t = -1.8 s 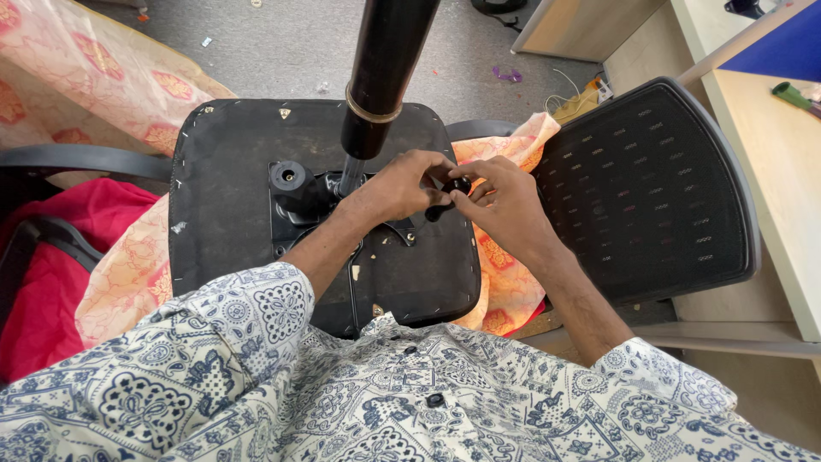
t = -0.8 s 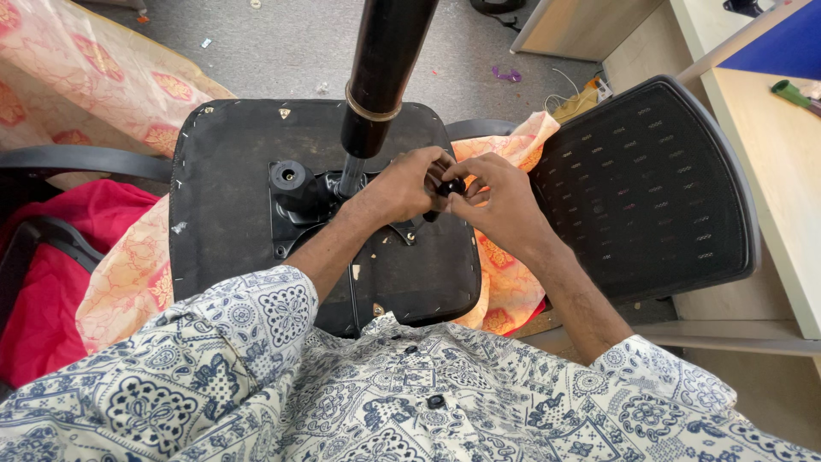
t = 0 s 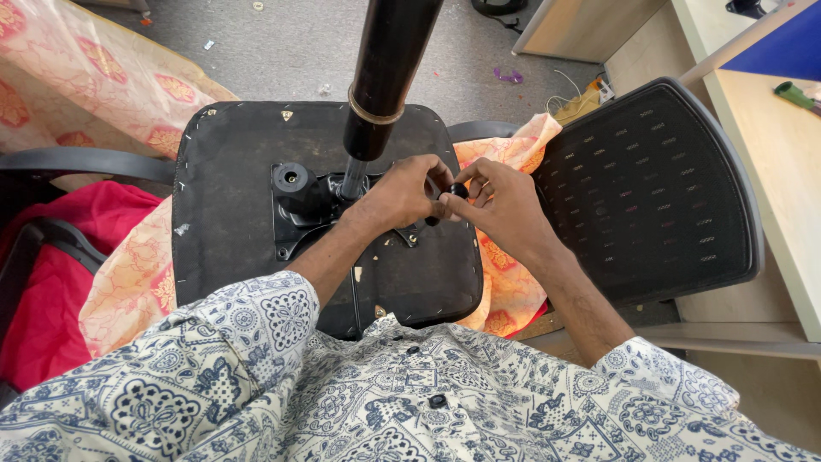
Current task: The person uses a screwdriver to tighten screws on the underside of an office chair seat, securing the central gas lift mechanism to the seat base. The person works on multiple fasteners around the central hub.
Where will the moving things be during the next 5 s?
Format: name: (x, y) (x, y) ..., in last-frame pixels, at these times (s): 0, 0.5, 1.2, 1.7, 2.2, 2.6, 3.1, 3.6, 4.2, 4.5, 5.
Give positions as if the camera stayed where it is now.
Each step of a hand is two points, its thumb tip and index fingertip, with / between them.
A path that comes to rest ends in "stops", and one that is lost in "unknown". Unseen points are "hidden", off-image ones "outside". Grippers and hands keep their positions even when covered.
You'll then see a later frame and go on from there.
black-handled screwdriver: (435, 216) (433, 218) (431, 218) (432, 217) (431, 219) (429, 218) (425, 220) (438, 275) (417, 271) (391, 253) (375, 243)
left hand: (452, 219)/(445, 186) (453, 224)/(445, 185) (456, 224)/(448, 180) (449, 220)/(446, 182) (448, 223)/(451, 192) (443, 223)/(448, 191) (431, 209)/(439, 192) (344, 263)/(336, 247) (350, 258)/(344, 249) (333, 252)/(333, 245) (345, 268)/(343, 253)
right hand: (447, 205)/(462, 183) (445, 203)/(458, 185) (445, 197)/(457, 180) (442, 197)/(457, 175) (446, 205)/(456, 187) (434, 207)/(457, 188) (430, 199)/(454, 182) (444, 305)/(461, 304) (419, 303)/(434, 298) (403, 281)/(405, 273) (379, 269)/(384, 269)

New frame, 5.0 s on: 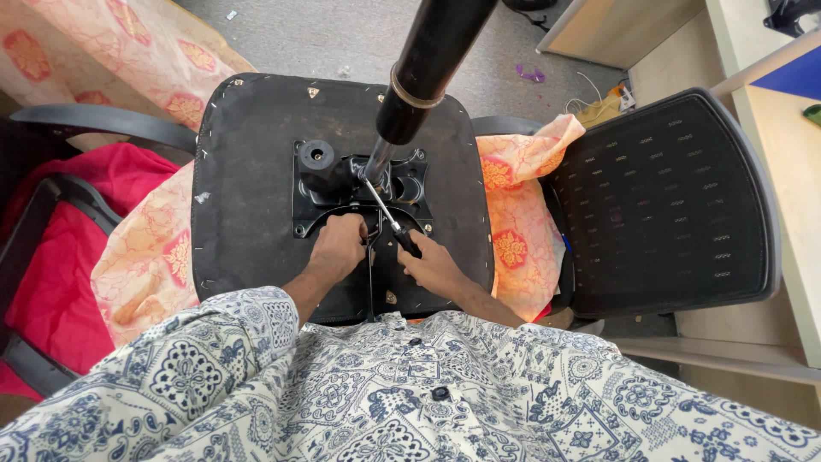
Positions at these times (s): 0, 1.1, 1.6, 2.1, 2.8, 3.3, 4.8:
black-handled screwdriver: (396, 227) (360, 232) (351, 225) (326, 213) (303, 204) (293, 192) (293, 201)
left hand: (364, 249)/(363, 235) (292, 230)/(296, 222) (296, 234)/(294, 221) (293, 236)/(292, 226) (290, 235)/(291, 226) (295, 223)/(285, 201) (300, 222)/(282, 185)
right hand: (399, 253)/(402, 254) (383, 253)/(378, 228) (370, 241)/(380, 216) (339, 223)/(338, 196) (286, 212)/(291, 183) (261, 195)/(281, 169) (275, 201)/(277, 175)

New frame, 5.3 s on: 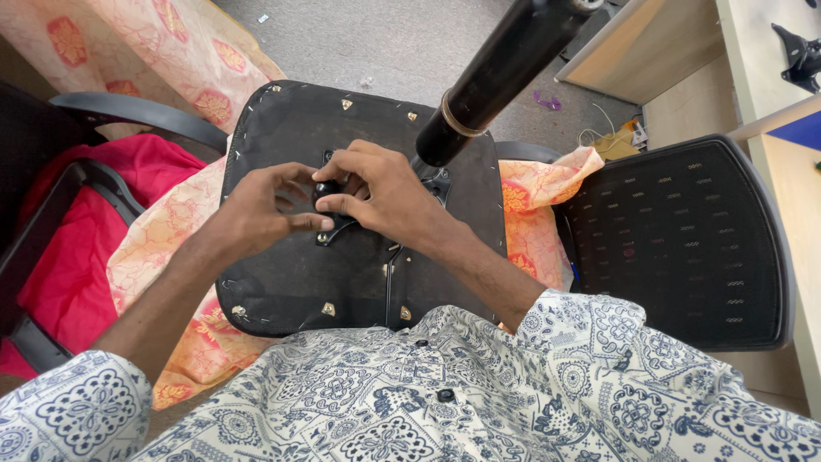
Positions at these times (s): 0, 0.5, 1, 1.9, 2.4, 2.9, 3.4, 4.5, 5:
left hand: (328, 227)/(317, 184) (323, 217)/(323, 187) (330, 214)/(324, 184) (335, 207)/(334, 181) (340, 221)/(330, 179) (334, 218)/(327, 178) (335, 217)/(328, 176) (344, 222)/(334, 185) (341, 215)/(338, 184)
right hand: (320, 206)/(323, 180) (324, 199)/(315, 175) (326, 204)/(318, 173) (317, 205)/(337, 178) (325, 202)/(332, 177) (333, 194)/(320, 169) (335, 195)/(330, 172) (331, 202)/(335, 175) (331, 197)/(337, 171)

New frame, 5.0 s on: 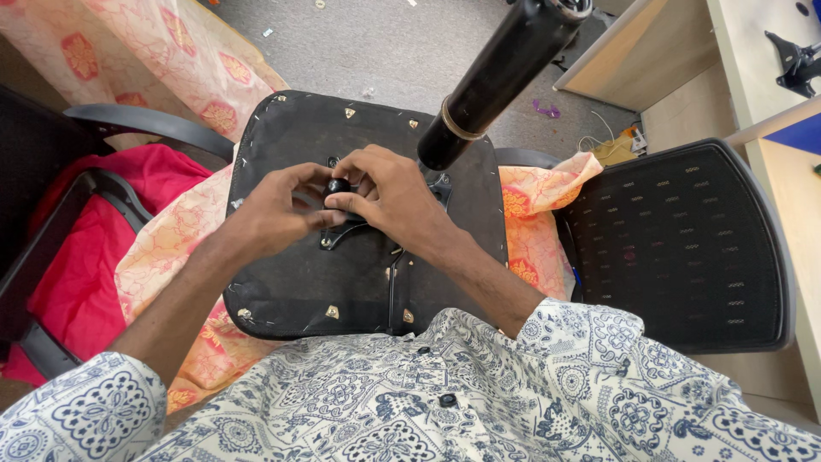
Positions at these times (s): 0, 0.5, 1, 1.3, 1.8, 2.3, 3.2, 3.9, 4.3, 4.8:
left hand: (341, 220)/(338, 189) (341, 218)/(332, 183) (338, 216)/(339, 186) (343, 211)/(334, 177) (346, 214)/(332, 178) (343, 212)/(326, 190) (338, 228)/(318, 188) (344, 220)/(325, 188) (345, 226)/(331, 193) (344, 223)/(334, 191)

